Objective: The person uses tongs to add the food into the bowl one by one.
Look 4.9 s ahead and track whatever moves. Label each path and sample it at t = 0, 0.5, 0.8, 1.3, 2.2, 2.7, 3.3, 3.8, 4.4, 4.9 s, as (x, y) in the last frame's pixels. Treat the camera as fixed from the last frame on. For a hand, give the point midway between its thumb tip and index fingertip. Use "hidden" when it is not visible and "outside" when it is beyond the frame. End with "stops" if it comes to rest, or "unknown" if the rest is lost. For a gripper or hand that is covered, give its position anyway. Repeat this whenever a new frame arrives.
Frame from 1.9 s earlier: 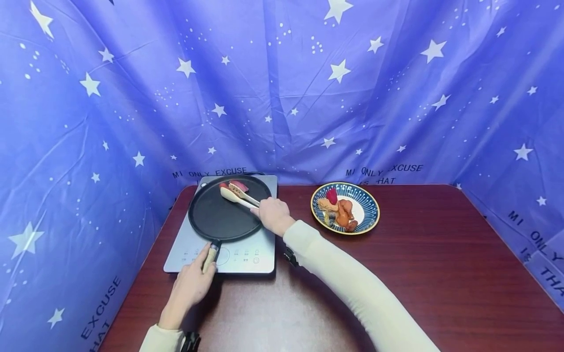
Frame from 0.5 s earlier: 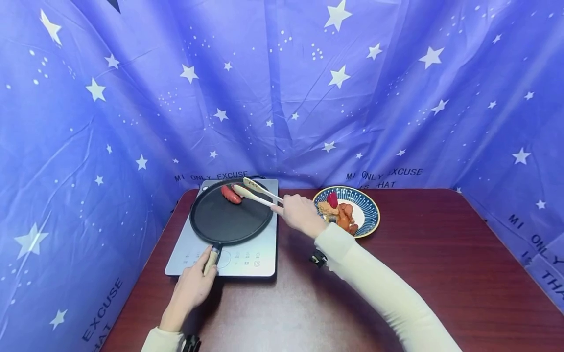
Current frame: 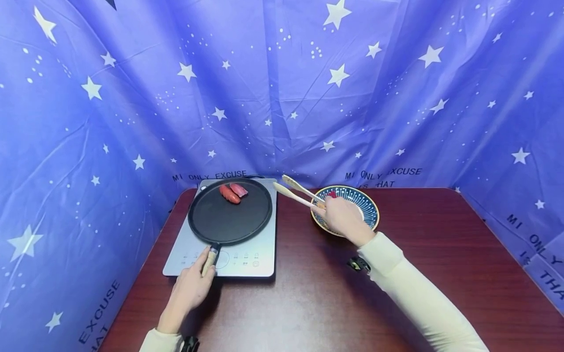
cream-tipped kitchen tongs: (307, 198) (341, 207) (358, 215) (373, 226) (383, 226) (380, 223) (383, 223) (383, 224) (377, 222) (372, 218)
orange-brown roasted chicken wing: (342, 219) (342, 219) (342, 219) (342, 219) (349, 215) (351, 212) (353, 210) (349, 207) (340, 197) (335, 190)
right hand: (327, 212) (363, 223) (383, 231) (399, 242) (409, 240) (404, 235) (409, 236) (408, 237) (400, 237) (392, 234)

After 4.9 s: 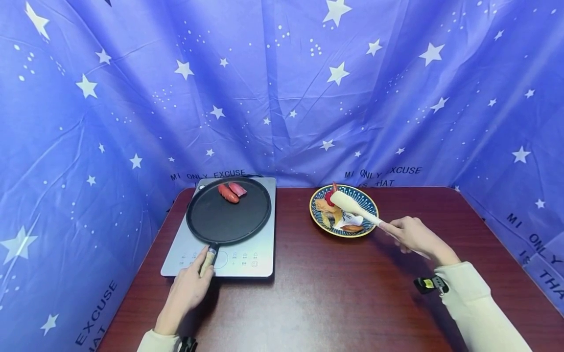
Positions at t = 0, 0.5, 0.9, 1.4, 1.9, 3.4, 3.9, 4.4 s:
cream-tipped kitchen tongs: (372, 218) (362, 214) (341, 210) (314, 213) (294, 215) (273, 221) (270, 226) (266, 226)
orange-brown roasted chicken wing: (335, 190) (325, 184) (305, 183) (276, 188) (256, 190) (238, 200) (233, 205) (231, 205)
right hand: (392, 234) (382, 230) (365, 227) (334, 228) (318, 230) (293, 236) (289, 239) (285, 239)

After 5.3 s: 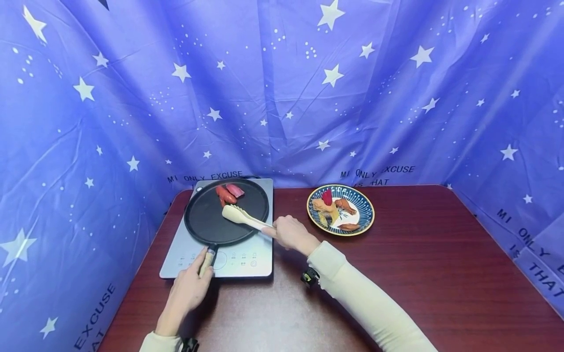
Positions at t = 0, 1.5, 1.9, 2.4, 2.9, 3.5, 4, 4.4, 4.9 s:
cream-tipped kitchen tongs: (257, 224) (248, 216) (245, 214) (242, 213) (239, 211) (255, 196) (295, 198) (315, 202) (334, 207)
orange-brown roasted chicken wing: (223, 203) (216, 200) (214, 198) (212, 198) (215, 200) (219, 203) stops
right hand: (276, 237) (265, 227) (262, 225) (259, 221) (257, 222) (277, 210) (315, 212) (337, 217) (357, 220)

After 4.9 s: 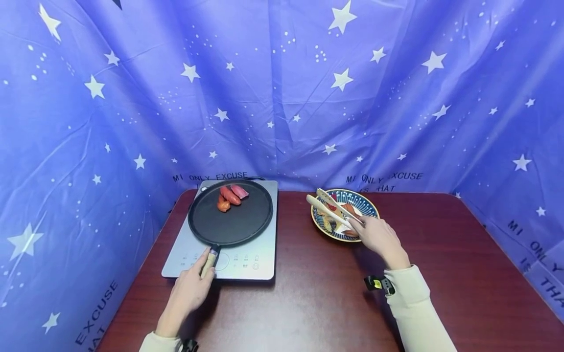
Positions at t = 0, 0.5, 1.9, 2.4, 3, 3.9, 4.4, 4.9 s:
cream-tipped kitchen tongs: (339, 212) (346, 213) (349, 220) (348, 219) (352, 216) stops
golden breaded chicken drumstick: (324, 210) (324, 210) (328, 208) (328, 207) (333, 200) stops
right hand: (362, 226) (367, 226) (370, 235) (371, 236) (375, 233) stops

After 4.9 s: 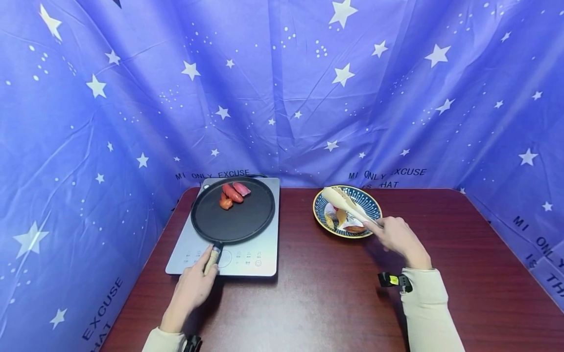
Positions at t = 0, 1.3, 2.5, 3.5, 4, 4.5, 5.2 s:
cream-tipped kitchen tongs: (356, 211) (340, 205) (293, 214) (272, 224) (268, 224) (261, 222) (252, 221)
golden breaded chicken drumstick: (335, 194) (316, 188) (269, 200) (247, 213) (244, 215) (238, 214) (229, 213)
right hand: (379, 231) (364, 225) (319, 230) (296, 238) (292, 236) (286, 235) (276, 233)

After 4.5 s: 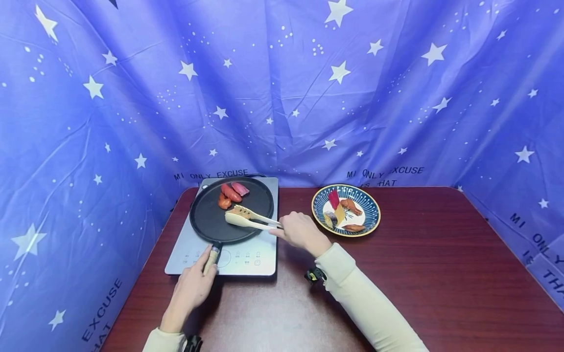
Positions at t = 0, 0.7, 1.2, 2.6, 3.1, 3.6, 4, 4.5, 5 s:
cream-tipped kitchen tongs: (260, 221) (251, 220) (244, 219) (233, 214) (231, 212) (230, 205) (252, 198) (297, 195) (328, 200)
golden breaded chicken drumstick: (236, 214) (228, 213) (222, 211) (212, 207) stops
right hand: (284, 234) (275, 232) (267, 231) (253, 226) (250, 223) (253, 217) (276, 212) (319, 211) (345, 209)

